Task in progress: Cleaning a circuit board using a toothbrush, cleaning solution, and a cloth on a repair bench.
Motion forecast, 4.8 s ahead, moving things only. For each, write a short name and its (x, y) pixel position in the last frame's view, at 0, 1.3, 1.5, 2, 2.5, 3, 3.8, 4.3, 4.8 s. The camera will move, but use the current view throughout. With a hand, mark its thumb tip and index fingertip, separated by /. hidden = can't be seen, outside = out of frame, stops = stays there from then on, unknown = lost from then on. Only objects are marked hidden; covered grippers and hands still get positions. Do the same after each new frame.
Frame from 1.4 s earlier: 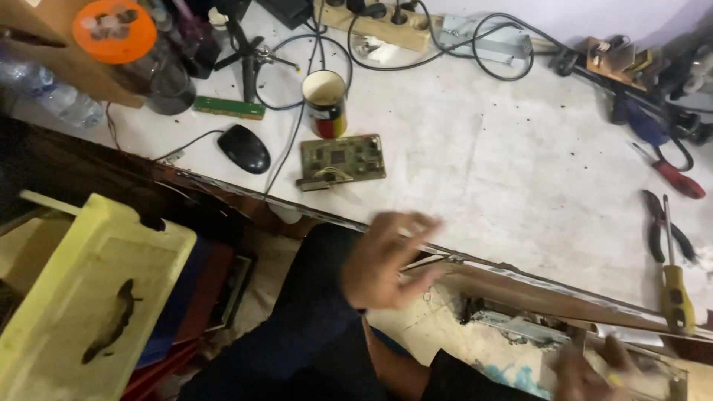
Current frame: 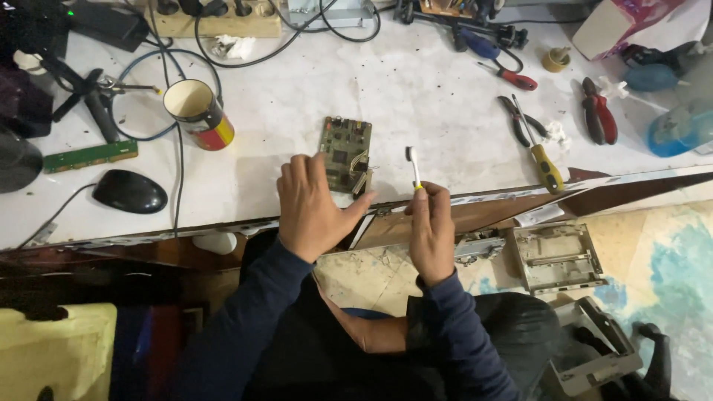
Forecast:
green circuit board with wired connector: (345, 154) (360, 148) (359, 148) (356, 148) (358, 147) (357, 147) (357, 148) (356, 147) (359, 153)
white, yellow and purple toothbrush: (417, 182) hidden hidden (384, 140) (406, 126) (399, 130) (388, 137) (452, 104) (454, 129)
left hand: (367, 200)/(324, 162) (375, 181)/(334, 152) (375, 184)/(333, 152) (377, 182)/(333, 153) (379, 183)/(334, 154) (372, 185)/(334, 154) (375, 184)/(334, 158) (371, 185)/(333, 156) (367, 184)/(332, 150)
right hand: (422, 191)/(418, 187) (425, 150)/(419, 141) (433, 144)/(429, 135) (379, 147)/(385, 140) (399, 136)/(405, 123) (419, 149)/(416, 143) (389, 135)/(390, 132) (456, 107)/(454, 100) (460, 139)/(460, 128)

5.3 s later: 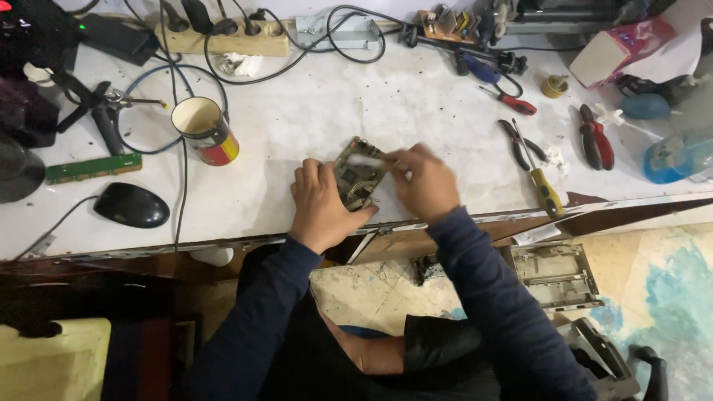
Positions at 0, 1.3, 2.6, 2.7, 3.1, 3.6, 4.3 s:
green circuit board with wired connector: (358, 174) (377, 181) (381, 182) (380, 183) (386, 184) (385, 189) (388, 192)
white, yellow and purple toothbrush: (388, 166) (453, 207) (398, 193) (406, 191) (438, 181) (430, 184) (422, 160)
left hand: (374, 208)/(334, 170) (360, 198)/(373, 135) (380, 207)/(352, 171) (381, 210)/(351, 172) (388, 185)/(369, 146) (364, 153)/(371, 111) (388, 178)/(375, 161)
right hand: (392, 170)/(384, 160) (461, 217)/(459, 205) (405, 202)/(398, 194) (434, 187)/(428, 177) (444, 189)/(445, 177) (435, 193)/(433, 185) (426, 165)/(424, 157)

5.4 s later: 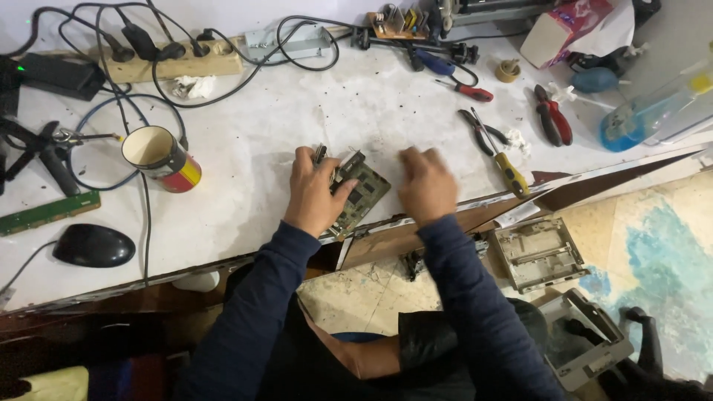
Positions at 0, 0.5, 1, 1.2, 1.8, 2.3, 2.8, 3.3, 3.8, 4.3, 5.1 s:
green circuit board with wired connector: (358, 196) (358, 194) (359, 195) (361, 196) (339, 201) (337, 199) (337, 202) (356, 212) (337, 204) stops
white, yellow and purple toothbrush: hidden (398, 152) (401, 157) (387, 168) (424, 154) (407, 161) (404, 169) (404, 169) (404, 169) (406, 165) (371, 176)
left hand: (354, 183)/(337, 168) (355, 183)/(333, 161) (358, 184)/(336, 165) (359, 183)/(337, 166) (347, 188)/(342, 168) (347, 185)/(343, 165) (344, 188)/(342, 167) (358, 203)/(355, 177) (347, 191)/(340, 165) (347, 188)/(340, 166) (353, 202)/(338, 165)
right hand: (406, 167)/(402, 159) (406, 156)/(402, 151) (411, 160)/(406, 156) (397, 170)/(393, 164) (433, 159)/(427, 150) (418, 168)/(411, 159) (292, 314)/(304, 250) (283, 274)/(327, 230) (377, 226)/(395, 213) (417, 169)/(409, 162) (382, 176)/(376, 174)

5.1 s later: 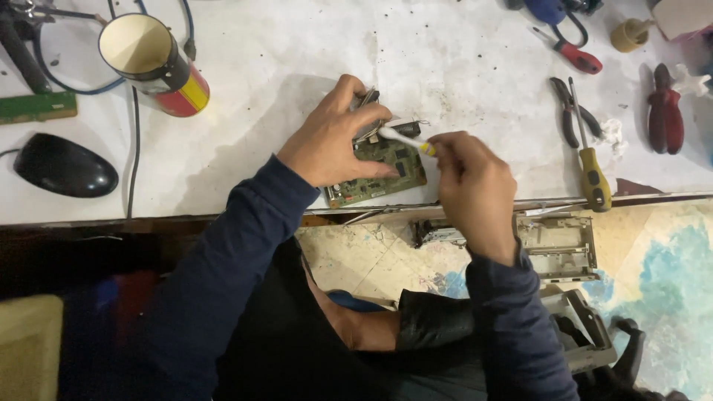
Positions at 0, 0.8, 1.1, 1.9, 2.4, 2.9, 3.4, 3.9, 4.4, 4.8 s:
white, yellow and purple toothbrush: (427, 148) (408, 161) (404, 169) (470, 146) (474, 155) (461, 193) (447, 197) (511, 204) (491, 209) (375, 182)
left hand: (394, 174)/(386, 122) (390, 173)/(384, 118) (393, 179)/(383, 121) (391, 175)/(383, 118) (390, 175)/(382, 121) (382, 142)/(385, 124) (383, 136)/(383, 125) (379, 131)/(379, 112) (366, 131)/(336, 85) (363, 212)/(319, 119)
right hand: (442, 151)/(433, 147) (422, 160)/(414, 158) (416, 170)/(409, 165) (480, 150)/(474, 144) (485, 157)/(481, 155) (472, 196)/(466, 190) (457, 206)/(451, 203) (535, 207)/(509, 202) (504, 220)/(484, 213) (389, 186)/(383, 170)

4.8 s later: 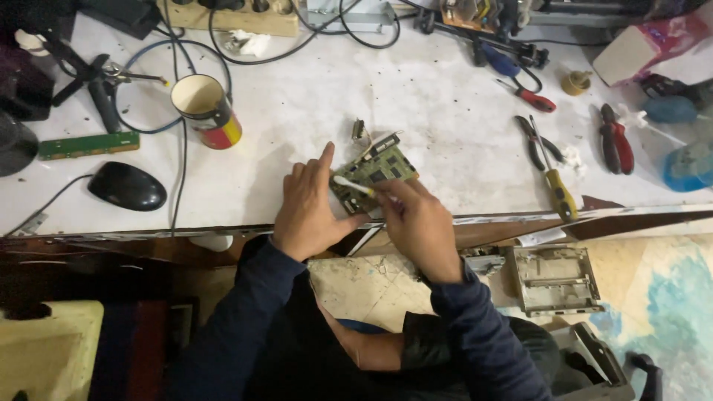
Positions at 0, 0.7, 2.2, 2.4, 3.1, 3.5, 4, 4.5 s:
white, yellow and purple toothbrush: (375, 194) (391, 187) (414, 168) (420, 160) (406, 162) (450, 151) (410, 147) (449, 150)
left hand: (366, 221)/(330, 145) (366, 218)/(329, 145) (364, 220)/(333, 147) (365, 221)/(332, 146) (363, 219)/(332, 148) (365, 222)/(331, 150) (364, 223)/(332, 151) (385, 157)/(361, 133)
right hand: (387, 196)/(382, 183) (396, 192)/(395, 187) (424, 175)/(419, 169) (427, 165)/(424, 160) (406, 169)/(403, 163) (456, 161)/(457, 153) (414, 150)/(414, 147) (461, 154)/(452, 155)

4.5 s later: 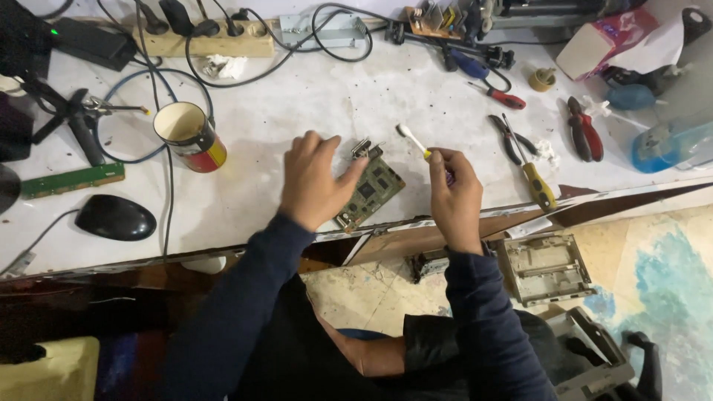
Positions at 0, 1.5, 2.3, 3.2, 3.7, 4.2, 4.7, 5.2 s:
green circuit board with wired connector: (367, 190) (370, 193) (368, 195) (376, 196) (378, 199) (376, 197) (410, 154) (384, 146)
white, yellow and purple toothbrush: (427, 154) (429, 160) (434, 167) (421, 170) (422, 163) (418, 237) (427, 203) (440, 167)
left hand: (367, 165)/(341, 144) (372, 164)/(365, 155) (363, 167)/(369, 156) (358, 156)/(371, 138) (362, 156)/(369, 137) (361, 161)/(373, 139) (368, 157)/(372, 128) (353, 177)/(337, 159)
right hand: (437, 157)/(430, 158) (436, 159)/(432, 160) (442, 167)/(439, 168) (427, 172)/(424, 169) (421, 164)/(425, 163) (399, 235)/(394, 248) (406, 205)/(409, 209) (443, 170)/(435, 162)

